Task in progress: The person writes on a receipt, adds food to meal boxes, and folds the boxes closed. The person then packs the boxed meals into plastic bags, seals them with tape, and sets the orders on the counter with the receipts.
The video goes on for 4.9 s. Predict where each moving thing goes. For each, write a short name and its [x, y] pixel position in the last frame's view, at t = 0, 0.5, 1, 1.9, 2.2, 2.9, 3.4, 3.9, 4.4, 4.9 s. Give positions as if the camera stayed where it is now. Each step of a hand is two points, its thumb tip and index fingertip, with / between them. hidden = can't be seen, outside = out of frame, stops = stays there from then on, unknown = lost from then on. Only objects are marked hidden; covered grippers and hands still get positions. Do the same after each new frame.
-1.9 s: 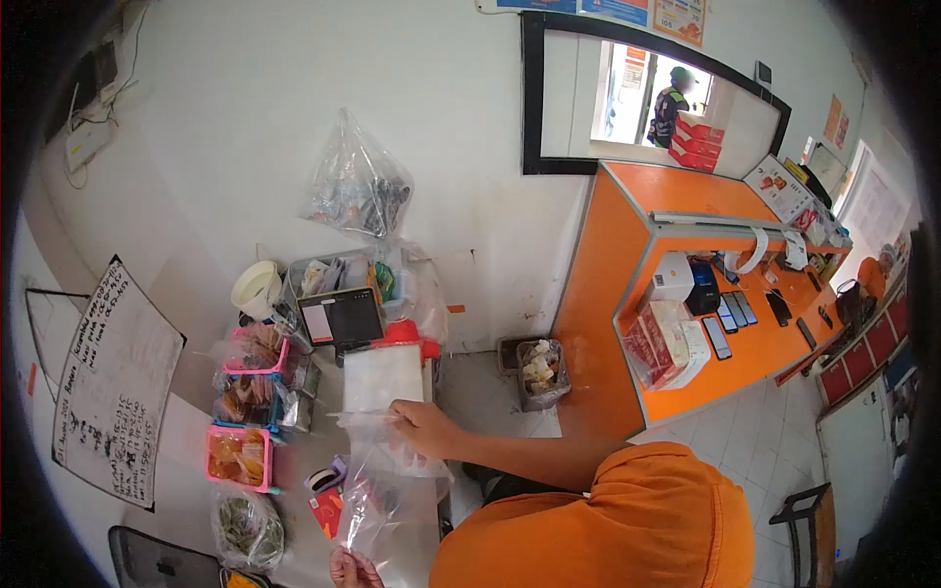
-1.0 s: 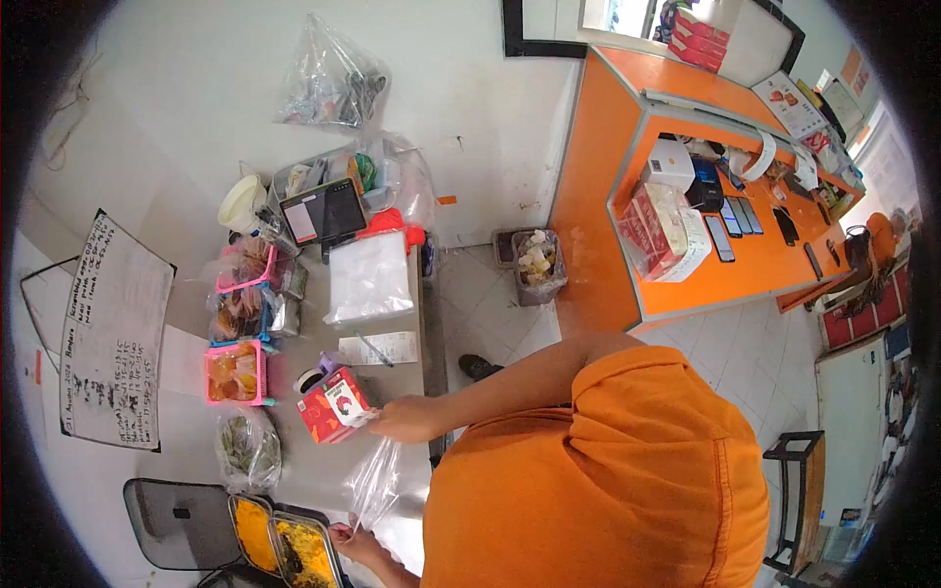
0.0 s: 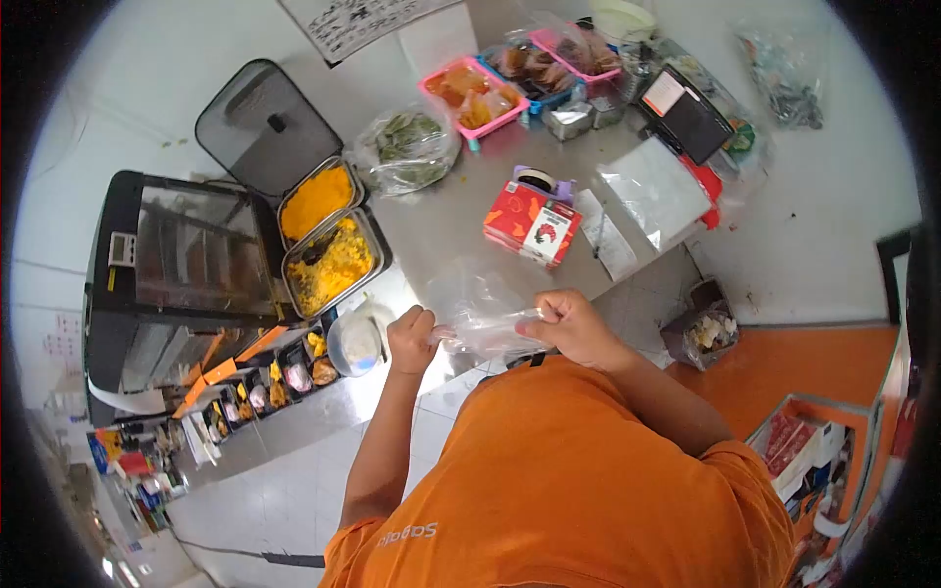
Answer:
clear plastic carry bag: [482, 309] [457, 346] [434, 339] [457, 376] [448, 333] [391, 318] [469, 309] [466, 326] [468, 331] [481, 322]
left hand: [450, 322]/[429, 329] [413, 293]/[380, 305] [363, 292]/[371, 308] [390, 366]/[501, 371] [345, 352]/[456, 302] [462, 327]/[414, 289] [437, 346]/[399, 321] [404, 427]/[417, 373] [442, 356]/[429, 340] [450, 363]/[426, 319]
right hand: [521, 328]/[548, 330] [438, 328]/[404, 306] [455, 353]/[466, 328] [477, 320]/[470, 309] [438, 242]/[446, 201] [445, 334]/[440, 311] [515, 256]/[512, 254] [503, 259]/[508, 250] [507, 304]/[513, 283] [505, 263]/[498, 227]

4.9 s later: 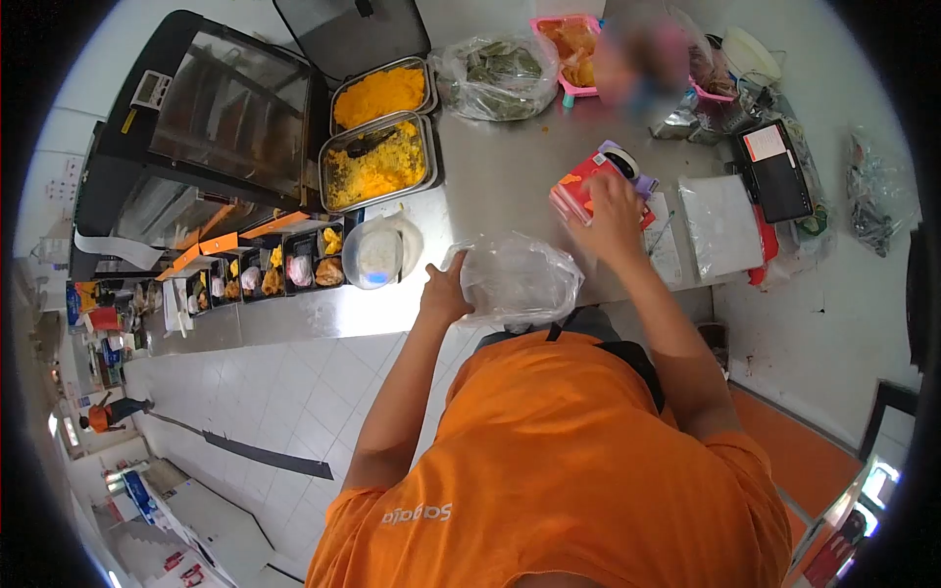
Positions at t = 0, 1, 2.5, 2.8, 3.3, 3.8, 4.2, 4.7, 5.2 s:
clear plastic carry bag: [518, 279] [528, 275] [576, 229] [577, 218] [586, 216] [590, 225] [546, 237] [539, 241] [549, 242]
red meal box: [595, 194] [536, 274] hidden hidden hidden hidden hidden hidden hidden
red meal box: hidden [584, 194] [558, 236] stops
small clear plastic packet: hidden hidden hidden [673, 113] [694, 63] [671, 45] [524, 265] hidden hidden
left hand: [471, 310]/[462, 255] [487, 301]/[466, 247] [498, 267]/[500, 210] [513, 268]/[504, 205] [537, 266]/[517, 203] [519, 265]/[516, 219] [485, 260]/[479, 202] [469, 264]/[467, 212] [478, 269]/[477, 217]
right hand: [568, 231]/[575, 193] [582, 227]/[605, 178] [684, 156]/[679, 157] [674, 107]/[672, 102] [696, 88]/[693, 81] [688, 72]/[683, 64] [490, 259]/[490, 254] [515, 267]/[491, 264] [527, 273]/[512, 272]

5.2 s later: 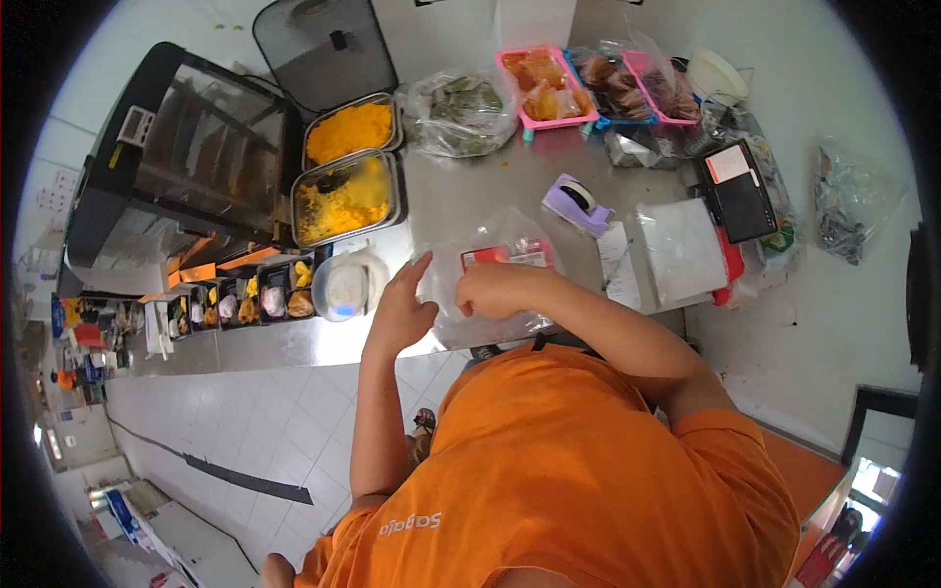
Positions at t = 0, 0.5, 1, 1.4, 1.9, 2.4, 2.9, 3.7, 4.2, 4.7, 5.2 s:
clear plastic carry bag: [497, 279] [503, 281] [504, 275] [491, 301] [489, 288] [501, 279] [498, 289] [590, 182] [552, 219] [511, 318] [528, 285]
red meal box: [506, 262] [506, 262] [506, 262] [506, 262] [506, 262] [511, 267] [515, 272] [607, 188] [565, 224] [546, 286] [546, 286]
short paper receipt: [619, 266] [623, 266] [459, 297] hidden hidden hidden hidden hidden hidden hidden hidden
left hand: [429, 306]/[428, 258] [429, 306]/[435, 255] [439, 308]/[433, 260] [434, 315]/[429, 273] [425, 322]/[400, 282] [522, 299]/[518, 268] [527, 303]/[517, 276] [510, 68]/[527, 103] [543, 232]/[539, 206] [510, 327]/[500, 328] [536, 307]/[528, 276]
right hand: [477, 309]/[464, 308] [621, 249]/[621, 233] [465, 304]/[458, 300] [467, 310]/[453, 305] [601, 294]/[582, 219] [505, 288]/[501, 231] [505, 292]/[494, 277] [604, 240]/[681, 200] [650, 142]/[645, 140] [655, 124]/[655, 123] [554, 221]/[552, 220]

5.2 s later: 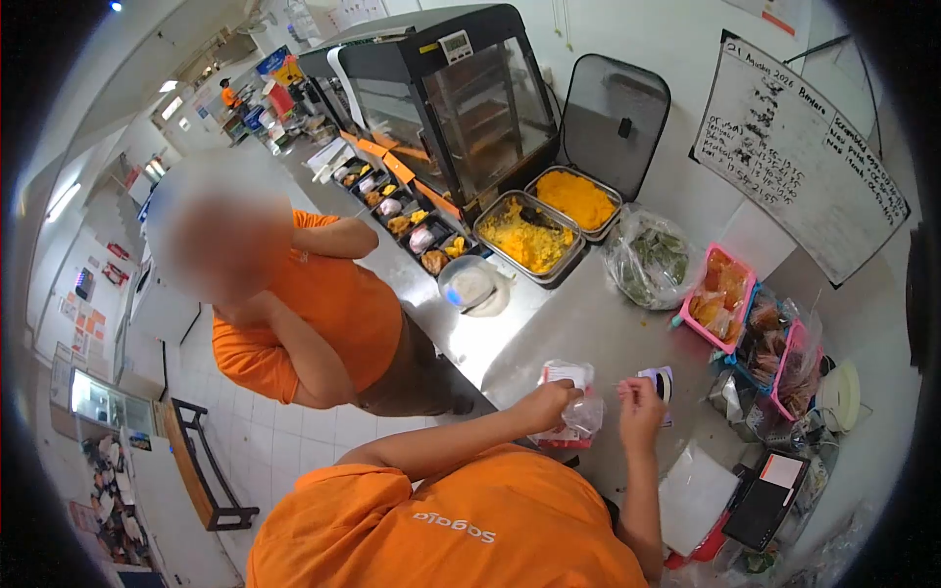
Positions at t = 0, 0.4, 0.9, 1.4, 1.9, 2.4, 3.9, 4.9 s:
clear plastic carry bag: [570, 406] [582, 420] [577, 416] [576, 404] [570, 401] [573, 403] [571, 412] outside
red meal box: [566, 407] [566, 407] [566, 407] [566, 407] [566, 407] [566, 407] [582, 426] outside
left hand: [559, 423]/[577, 400] [564, 421]/[586, 408] [564, 418]/[580, 410] [560, 413]/[564, 406] [573, 410]/[574, 412] [575, 410]/[576, 410] [560, 406]/[575, 407] outside
right hand: [628, 385]/[628, 383] [582, 414]/[585, 406] [580, 423]/[593, 402] [576, 430]/[582, 431] [584, 413]/[583, 413] [579, 420]/[580, 419] [502, 446]/[509, 443] outside

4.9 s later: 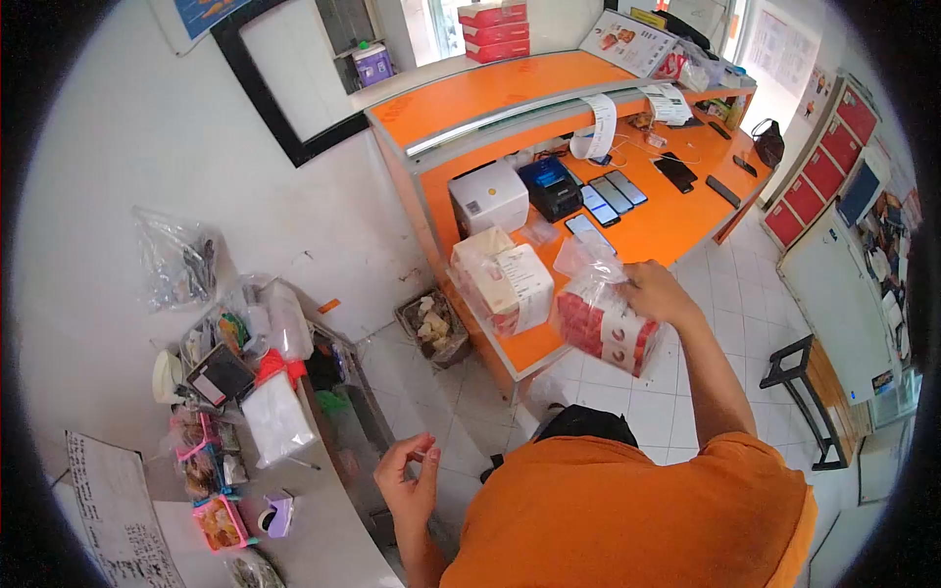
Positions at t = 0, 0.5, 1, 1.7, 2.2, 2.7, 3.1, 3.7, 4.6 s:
clear plastic carry bag: [606, 316] [581, 263] stops
red meal box: [609, 326] [591, 277] stops
long paper receipt: [601, 126] [605, 117] [481, 517] outside outside [235, 568] [251, 556] [248, 571] [237, 575]
left hand: [436, 448]/[426, 437] [515, 403]/[508, 401] [507, 476]/[447, 450] outside outside [285, 561]/[286, 553] [303, 545]/[307, 537] [307, 566]/[315, 554] outside
right hand: [617, 295]/[621, 285] [604, 126]/[618, 123] [476, 457]/[472, 452] [331, 544]/[327, 541] [257, 501]/[264, 501] [263, 522]/[262, 523] [244, 532]/[244, 535] [266, 510]/[252, 506] [274, 493]/[274, 490]

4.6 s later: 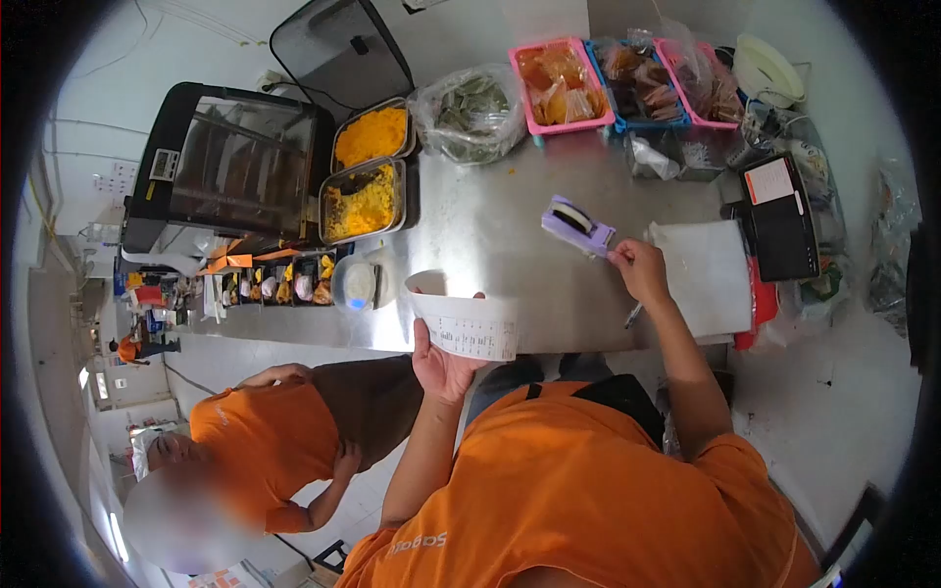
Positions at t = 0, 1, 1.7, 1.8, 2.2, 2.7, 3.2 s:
long paper receipt: [465, 323] [528, 504] outside outside outside outside outside
left hand: [418, 320]/[422, 287] [491, 425]/[524, 432] [560, 558]/[561, 558] [556, 577]/[558, 575] outside stops
right hand: [613, 258]/[616, 258] [537, 558]/[546, 555] outside outside outside outside outside/[658, 584]

